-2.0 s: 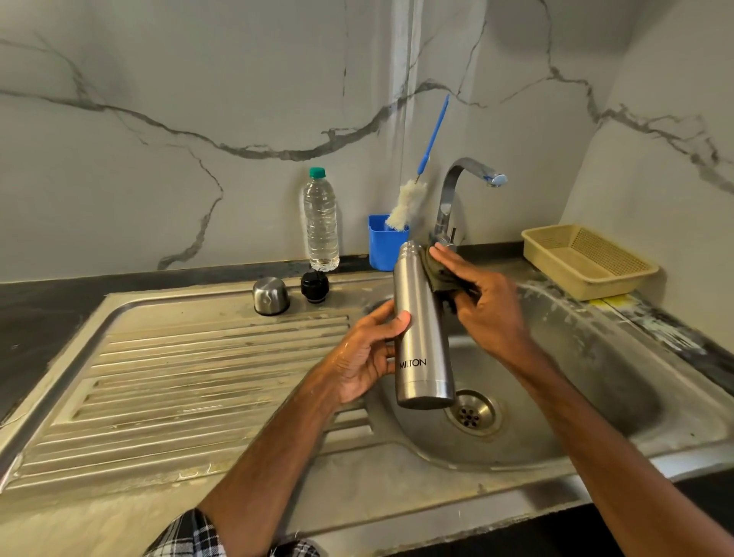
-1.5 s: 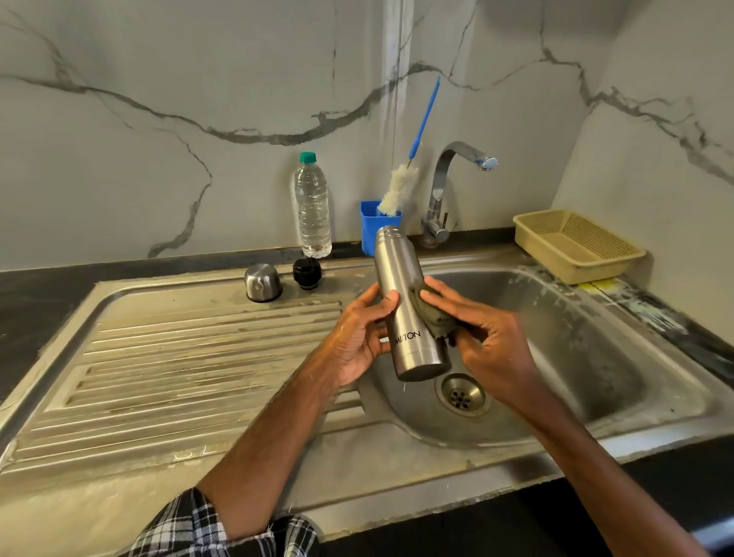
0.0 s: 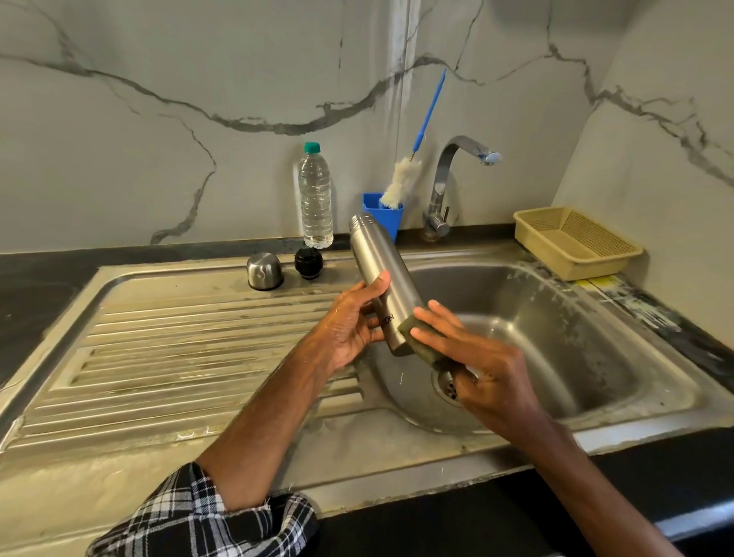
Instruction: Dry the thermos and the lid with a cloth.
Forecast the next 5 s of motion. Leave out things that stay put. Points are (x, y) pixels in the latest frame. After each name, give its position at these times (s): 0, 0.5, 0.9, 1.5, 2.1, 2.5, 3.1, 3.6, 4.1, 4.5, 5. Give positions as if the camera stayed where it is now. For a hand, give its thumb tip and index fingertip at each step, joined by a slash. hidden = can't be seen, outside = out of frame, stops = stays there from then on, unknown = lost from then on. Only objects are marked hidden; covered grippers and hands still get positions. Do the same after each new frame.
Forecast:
stainless steel thermos: (387, 285) (387, 281) (397, 284) (404, 289) (408, 292) (409, 297) (423, 307) (406, 306) (406, 306) (399, 299) (392, 291)
dark olive cloth: (424, 345) (431, 343) (442, 332) (437, 312) (425, 295) (418, 284) (440, 237) (432, 252) (417, 270) (416, 288) (423, 307)
left hand: (391, 279)/(394, 284) (387, 276)/(391, 284) (396, 283)/(402, 284) (398, 281)/(396, 264) (402, 286)/(397, 262) (406, 290)/(395, 264) (414, 298)/(409, 272) (409, 289)/(419, 294) (406, 292)/(411, 296) (395, 288)/(404, 287) (386, 277)/(395, 282)
right hand: (449, 359)/(419, 323) (454, 358)/(428, 326) (457, 341)/(440, 307) (456, 325)/(437, 286) (441, 306)/(422, 274) (438, 298)/(414, 265) (459, 256)/(433, 213) (440, 277)/(432, 227) (442, 286)/(413, 247) (440, 303)/(410, 266) (445, 327)/(417, 286)

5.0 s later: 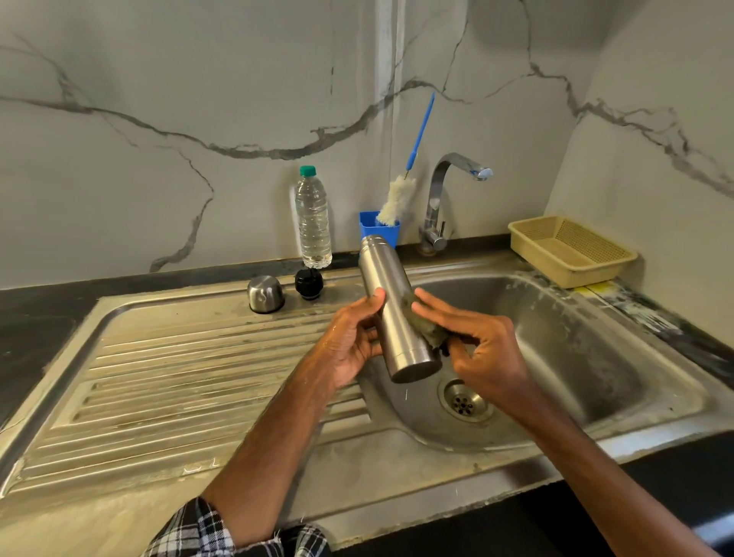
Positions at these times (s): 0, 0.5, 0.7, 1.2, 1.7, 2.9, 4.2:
stainless steel thermos: (395, 309) (385, 306) (380, 303) (386, 299) (384, 298) (403, 304) (418, 310)
dark olive cloth: (427, 324) (436, 343) (427, 356) (432, 350) (436, 349) (430, 327) (415, 259)
left hand: (387, 296)/(396, 299) (381, 293)/(383, 297) (374, 287)/(377, 295) (401, 297)/(397, 301) (395, 300)/(395, 307) (402, 308)/(386, 278) (411, 315)/(395, 278)
right hand: (449, 342)/(419, 303) (461, 361)/(432, 318) (449, 372)/(425, 338) (446, 361)/(430, 334) (460, 367)/(429, 324) (456, 340)/(422, 304) (441, 271)/(406, 240)

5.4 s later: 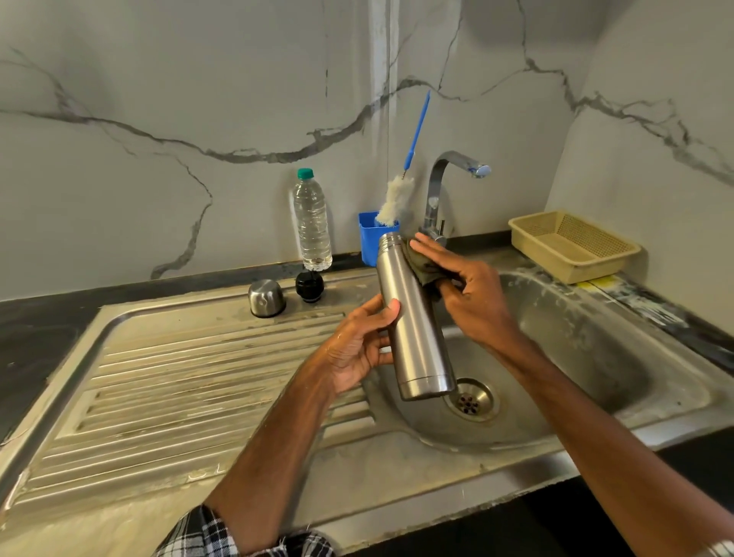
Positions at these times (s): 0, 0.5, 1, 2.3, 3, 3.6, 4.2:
stainless steel thermos: (412, 318) (395, 307) (395, 303) (396, 296) (414, 302) (422, 309) (418, 316)
dark olive cloth: (425, 265) (411, 298) (427, 312) (421, 328) (428, 306) (426, 262) (429, 244)
left hand: (403, 310)/(411, 299) (385, 295)/(395, 291) (383, 291)/(393, 290) (392, 292)/(401, 292) (399, 302)/(412, 296) (406, 306)/(416, 288) (415, 306)/(421, 297)
right hand: (443, 285)/(418, 242) (438, 318)/(401, 280) (446, 337)/(418, 291) (451, 346)/(410, 303) (456, 323)/(419, 286) (450, 282)/(418, 242) (450, 259)/(412, 221)

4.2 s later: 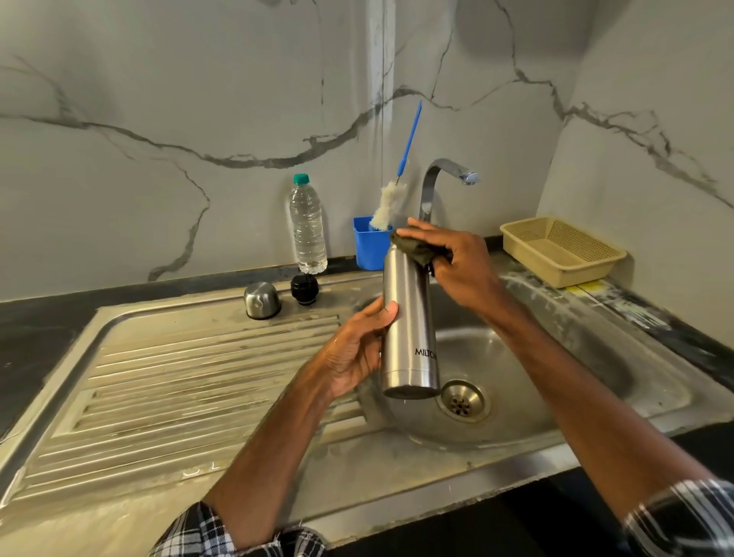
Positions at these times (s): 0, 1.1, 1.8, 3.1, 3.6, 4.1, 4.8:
stainless steel thermos: (408, 318) (386, 305) (404, 297) (397, 308) (384, 302) (369, 300) (358, 305)
dark olive cloth: (420, 248) (425, 327) (432, 342) (454, 335) (454, 356) (440, 337) (431, 300)
left hand: (404, 308)/(412, 300) (376, 293)/(387, 298) (386, 290)/(401, 300) (409, 299)/(413, 303) (397, 297)/(386, 298) (409, 303)/(362, 298) (393, 300)/(349, 301)
right hand: (439, 263)/(403, 227) (450, 345)/(414, 298) (457, 367)/(430, 334) (488, 344)/(444, 317) (461, 358)/(463, 330) (431, 354)/(470, 313) (439, 322)/(442, 274)

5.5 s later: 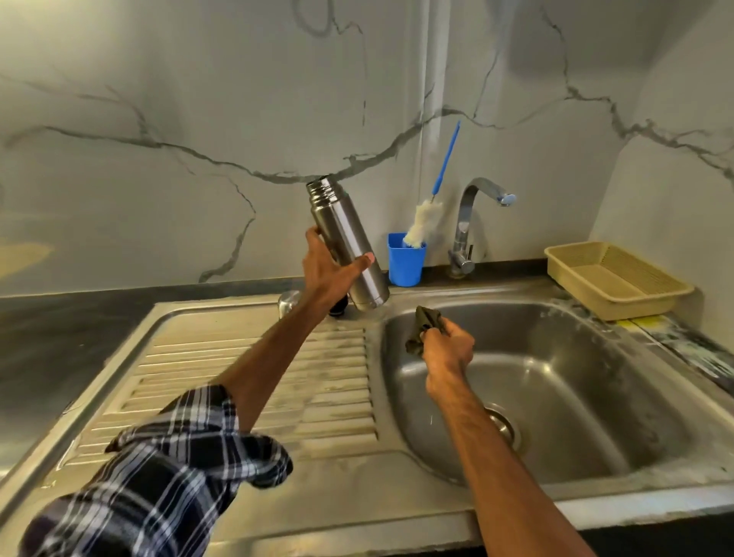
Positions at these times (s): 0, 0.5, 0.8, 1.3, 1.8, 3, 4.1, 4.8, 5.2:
stainless steel thermos: (346, 243) (360, 258) stops
dark olive cloth: (424, 328) (421, 330) (417, 332) (416, 333) (417, 335) (445, 326) (426, 336) (432, 335) (441, 332)
black thermos stopper lid: (339, 307) hidden hidden hidden hidden (412, 337) (400, 320) (411, 338) (429, 349)
left hand: (371, 257)/(328, 230) (381, 274)/(342, 238) (383, 280)/(349, 242) (381, 285)/(349, 257) (371, 300)/(349, 270) (435, 343)/(413, 321) (395, 323)/(391, 315) (409, 336)/(407, 314) (421, 348)/(423, 327)
right hand: (426, 334)/(433, 315) (426, 336)/(430, 316) (422, 336)/(426, 316) (421, 337)/(425, 318) (422, 338)/(425, 320) (445, 325)/(449, 308) (434, 346)/(422, 304) (442, 344)/(419, 312) (456, 345)/(423, 315)

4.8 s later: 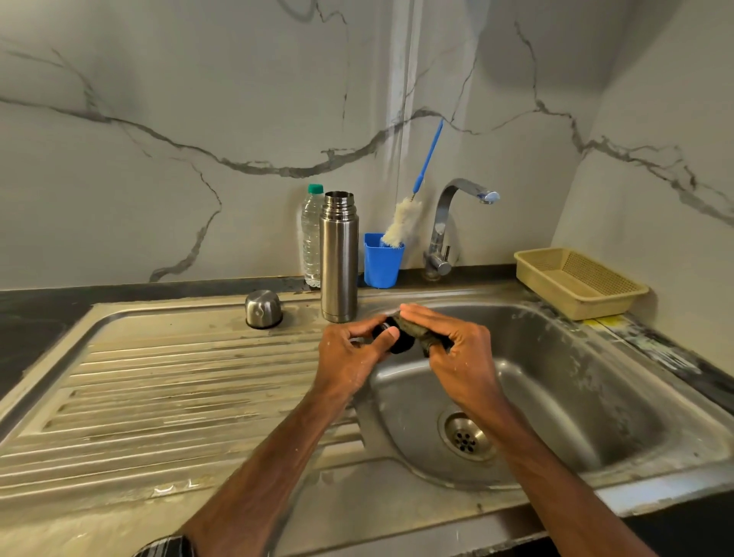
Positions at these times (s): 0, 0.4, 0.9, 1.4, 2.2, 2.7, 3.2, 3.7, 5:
dark olive cloth: (420, 332) (428, 329) (436, 329) (428, 343) (423, 340) (431, 335) (418, 340) (427, 324) (432, 330)
black thermos stopper lid: (396, 336) (415, 348) (411, 328) (407, 320) (394, 336) (402, 331) (388, 321) (402, 325) (406, 341)
left hand: (396, 333)/(393, 311) (409, 346)/(409, 324) (394, 325)/(404, 323) (410, 330)/(393, 310) (410, 341)/(391, 315) (391, 331)/(389, 326) (377, 319)/(378, 321) (390, 322)/(390, 323) (395, 332)/(399, 320)
right hand: (429, 342)/(406, 307) (443, 342)/(410, 311) (436, 327)/(421, 302) (428, 332)/(423, 320) (428, 340)/(419, 310) (435, 337)/(423, 302) (423, 347)/(417, 303) (432, 333)/(426, 293) (444, 333)/(425, 310)

